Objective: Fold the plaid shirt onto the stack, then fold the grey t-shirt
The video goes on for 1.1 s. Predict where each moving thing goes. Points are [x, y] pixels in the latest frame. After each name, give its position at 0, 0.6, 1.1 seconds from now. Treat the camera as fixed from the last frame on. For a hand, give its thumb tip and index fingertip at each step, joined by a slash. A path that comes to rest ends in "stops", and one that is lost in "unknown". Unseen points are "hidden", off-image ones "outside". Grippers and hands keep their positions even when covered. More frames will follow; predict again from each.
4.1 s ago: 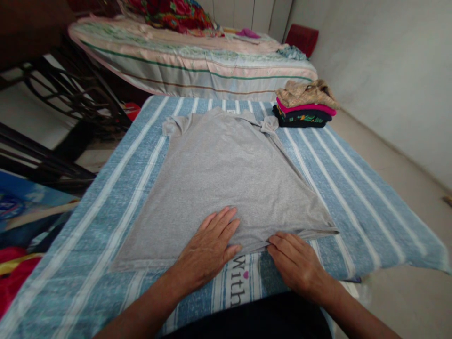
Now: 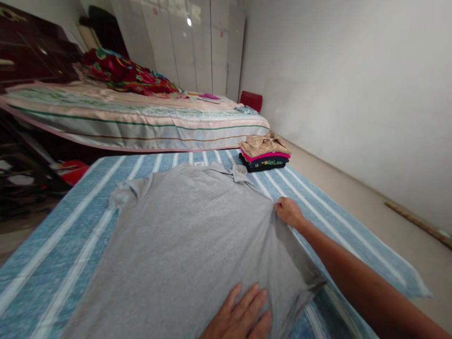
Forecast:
left hand: [256, 331]/[268, 320] outside/[279, 322] outside/[278, 322]
right hand: [277, 207]/[275, 211] [300, 252]/[309, 254] [322, 281]/[317, 265]

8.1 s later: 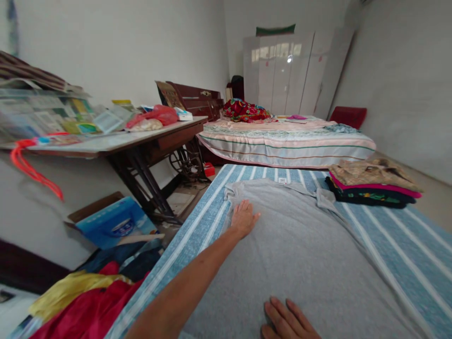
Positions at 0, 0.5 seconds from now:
left hand: [258, 214]/[252, 206] [258, 230]/[251, 217]
right hand: [268, 337]/[262, 330] outside/[266, 333]

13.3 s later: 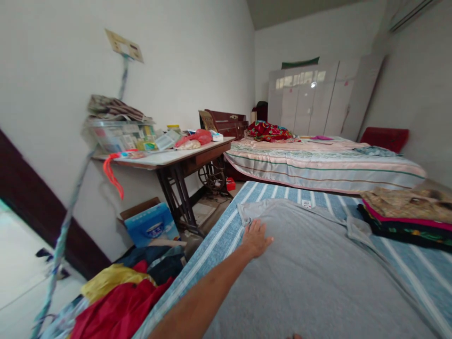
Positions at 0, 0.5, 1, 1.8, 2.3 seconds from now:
grey t-shirt: [314, 273] [314, 273] [314, 273] [326, 290] [322, 288]
left hand: [272, 238]/[264, 226] [272, 242]/[264, 229] [231, 239]/[231, 242] [225, 317]/[216, 314] [226, 330]/[217, 321]

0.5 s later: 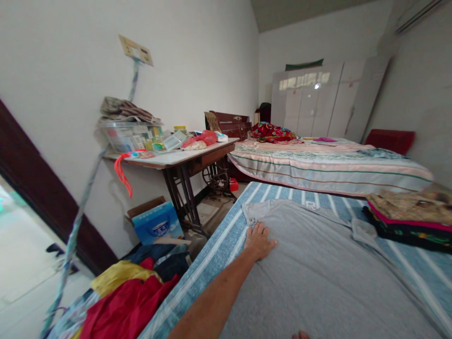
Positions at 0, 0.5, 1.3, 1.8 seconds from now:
grey t-shirt: [316, 273] [316, 273] [332, 289] [328, 287]
left hand: [277, 241]/[269, 229] [237, 237]/[237, 240] [233, 311]/[225, 307] [235, 323]/[226, 314]

